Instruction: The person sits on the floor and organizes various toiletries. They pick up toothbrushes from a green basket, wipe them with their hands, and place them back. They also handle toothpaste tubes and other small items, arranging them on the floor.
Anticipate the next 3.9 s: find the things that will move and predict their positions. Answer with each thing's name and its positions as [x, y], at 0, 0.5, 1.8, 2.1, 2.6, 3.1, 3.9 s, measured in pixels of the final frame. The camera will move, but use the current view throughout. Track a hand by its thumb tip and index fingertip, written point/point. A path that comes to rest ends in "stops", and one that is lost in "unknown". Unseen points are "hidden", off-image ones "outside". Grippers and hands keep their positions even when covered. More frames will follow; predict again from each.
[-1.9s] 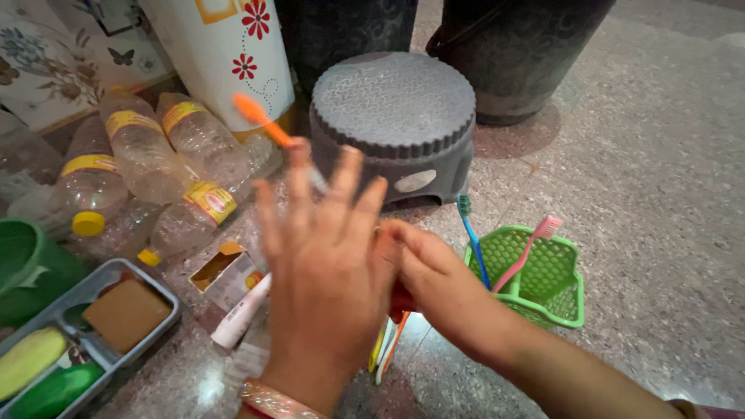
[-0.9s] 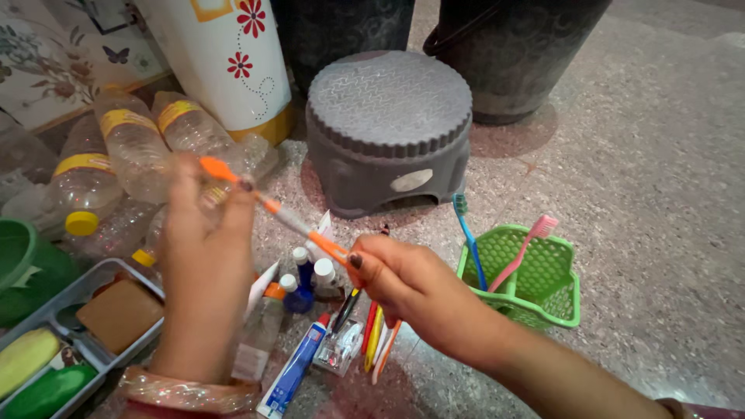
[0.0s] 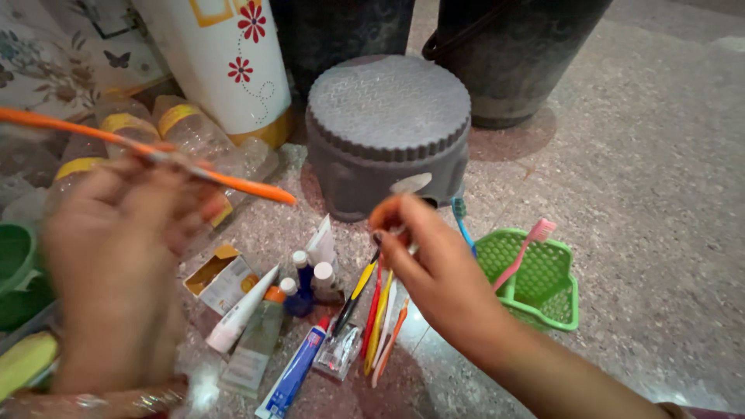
orange toothbrush with gray grip: [145, 152] [363, 220] [260, 201] [335, 226] [315, 208] [337, 219] [260, 192]
left hand: [172, 164]/[172, 152] [345, 204]/[356, 192] [209, 152]/[225, 177] [308, 193]/[322, 194] [288, 179]/[295, 190] [318, 196]/[333, 198] [219, 173]/[233, 167]
right hand: [376, 234]/[376, 234] [373, 237]/[359, 233] [371, 237]/[385, 272] [377, 232]/[361, 251] [374, 237]/[357, 270] [366, 259]/[349, 274] [379, 262]/[351, 268]

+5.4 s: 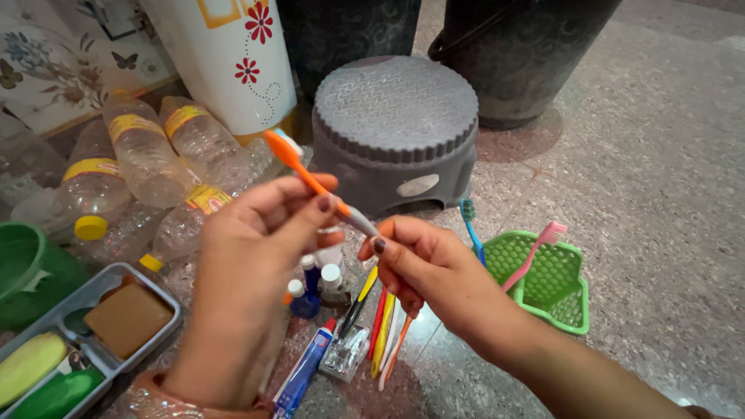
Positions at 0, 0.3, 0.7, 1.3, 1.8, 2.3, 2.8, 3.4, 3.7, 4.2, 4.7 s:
orange toothbrush with gray grip: [349, 214] [306, 183] [401, 169] [501, 249] [490, 240] stops
white and orange toothbrush: [397, 345] [397, 345] [397, 345] [397, 345] [397, 345] [444, 295] [420, 255] [367, 280] [313, 239] [328, 251] [279, 210]
left hand: [318, 201]/[327, 189] [260, 169]/[268, 148] [370, 167]/[372, 150] [500, 227]/[487, 219] [473, 241]/[466, 226] [421, 302]/[415, 285] [395, 254]/[385, 246] [343, 270]/[359, 272] [285, 211]/[298, 221] [311, 210]/[325, 210] [263, 202]/[275, 196]
right hand: [379, 244]/[366, 258] [386, 245]/[360, 251] [614, 156]/[581, 145] [597, 204]/[558, 183] [566, 212]/[535, 187] [509, 222]/[473, 183] [519, 196]/[478, 147] [361, 298]/[343, 294] [387, 270]/[385, 299] [400, 257]/[391, 285] [385, 239]/[382, 203]

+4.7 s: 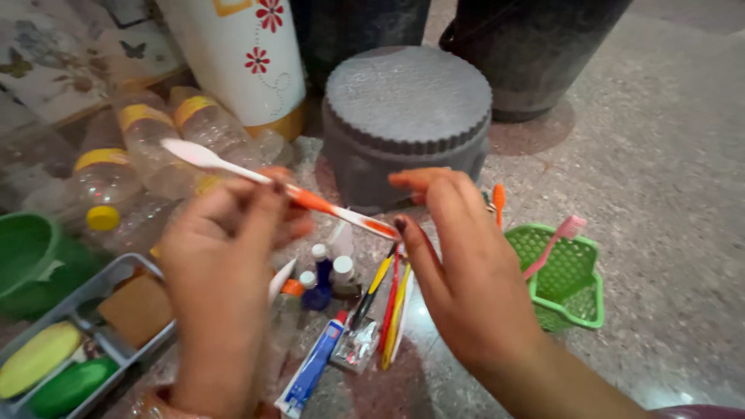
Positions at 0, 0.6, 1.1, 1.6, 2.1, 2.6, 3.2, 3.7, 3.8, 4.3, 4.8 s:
white and orange toothbrush: [300, 197] [201, 181] [375, 233] [158, 170] [359, 235] [279, 200] [302, 213] [356, 232] [298, 211] [366, 236] [343, 222]
left hand: [281, 190]/[292, 185] [166, 163]/[178, 160] [350, 209]/[363, 205] [118, 152]/[121, 152] [327, 197]/[329, 203] [208, 163]/[226, 159] [248, 164]/[253, 174] [340, 210]/[341, 212] [274, 187]/[277, 191] [355, 210]/[364, 195] [336, 215]/[348, 200]
right hand: [404, 227]/[400, 192] [373, 267]/[381, 266] [382, 256]/[383, 259] [384, 246]/[380, 249] [372, 258]/[370, 258] [379, 254]/[385, 274] [370, 255]/[376, 297] [386, 239]/[384, 286] [382, 245]/[386, 289] [395, 237]/[388, 276] [390, 246]/[381, 261]

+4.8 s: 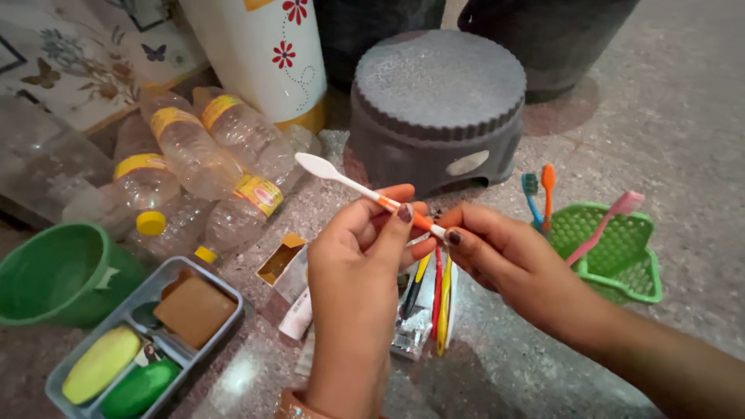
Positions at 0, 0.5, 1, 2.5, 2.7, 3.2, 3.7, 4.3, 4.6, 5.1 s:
white and orange toothbrush: [407, 214] [352, 199] [468, 218] [358, 199] [434, 231] [427, 233] [455, 228] [447, 217] [458, 227] [362, 195]
left hand: [402, 207]/[409, 191] [331, 183]/[344, 167] [469, 204]/[476, 198] [341, 174]/[364, 182] [431, 201]/[446, 213] [481, 229]/[466, 232] [396, 208]/[400, 206] [399, 196]/[424, 188] [450, 206]/[460, 197] [348, 186]/[352, 182]
right hand: [453, 236]/[441, 252] [441, 258]/[423, 276] [484, 225]/[468, 264] [476, 216]/[451, 226] [463, 227]/[442, 262] [453, 256]/[452, 265] [469, 229]/[466, 235] [467, 216]/[455, 251] [472, 221]/[445, 242] [468, 237]/[452, 227]

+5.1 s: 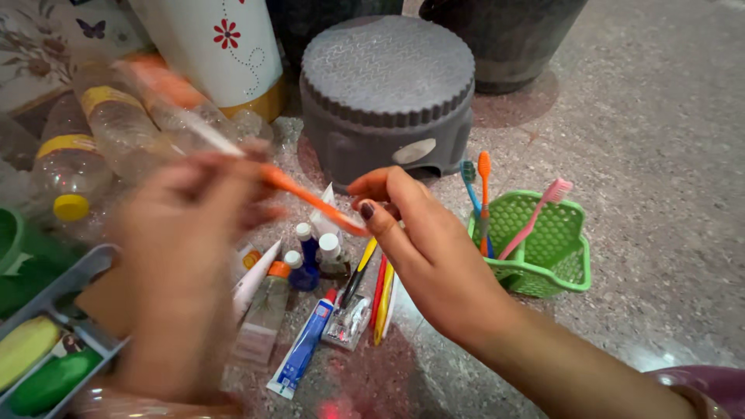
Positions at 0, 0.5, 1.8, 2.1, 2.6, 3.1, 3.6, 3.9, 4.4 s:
white and orange toothbrush: [265, 171] [338, 198] [505, 214] [491, 213] [482, 208] stops
white toothbrush with black and white bristles: [392, 294] [392, 294] [392, 294] [392, 294] [392, 294] [403, 242] [367, 213] [326, 187] [359, 195]
left hand: [248, 161]/[259, 159] [289, 165]/[309, 160] [512, 187]/[502, 180] [497, 200]/[489, 188] [410, 239]/[405, 226] [427, 240]/[411, 236] [361, 203]/[366, 199] [301, 172]/[314, 170] [361, 196]/[356, 178]
right hand: [367, 212]/[358, 204] [360, 225]/[363, 253] [585, 184]/[549, 159] [577, 193]/[534, 172] [566, 123]/[519, 92] [490, 152]/[452, 134] [401, 181]/[376, 157] [380, 219]/[362, 226] [375, 234]/[371, 227]

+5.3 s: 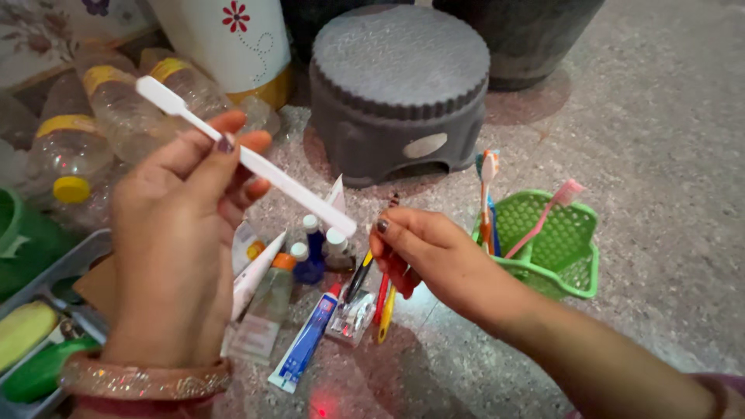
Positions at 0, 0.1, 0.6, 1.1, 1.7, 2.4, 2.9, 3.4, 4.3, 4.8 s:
white toothbrush with black and white bristles: [248, 158] [298, 178] [367, 205] [362, 211] [271, 162] [313, 175] [377, 209] [377, 192] [535, 190] [552, 208]
left hand: [235, 145]/[251, 120] [279, 168]/[295, 143] [354, 175]/[365, 167] [340, 177]/[361, 164] [240, 145]/[250, 118] [293, 154]/[303, 143] [364, 188]/[379, 175] [359, 165]/[362, 148] [504, 163]/[498, 127] [549, 178]/[542, 157]
right hand: [381, 221]/[376, 252] [392, 209]/[373, 232] [376, 222]/[375, 249] [387, 217]/[375, 258] [392, 205]/[377, 238] [372, 232]/[374, 264] [384, 215]/[372, 259] [394, 192]/[384, 236] [600, 162]/[575, 156] [566, 194]/[536, 183]

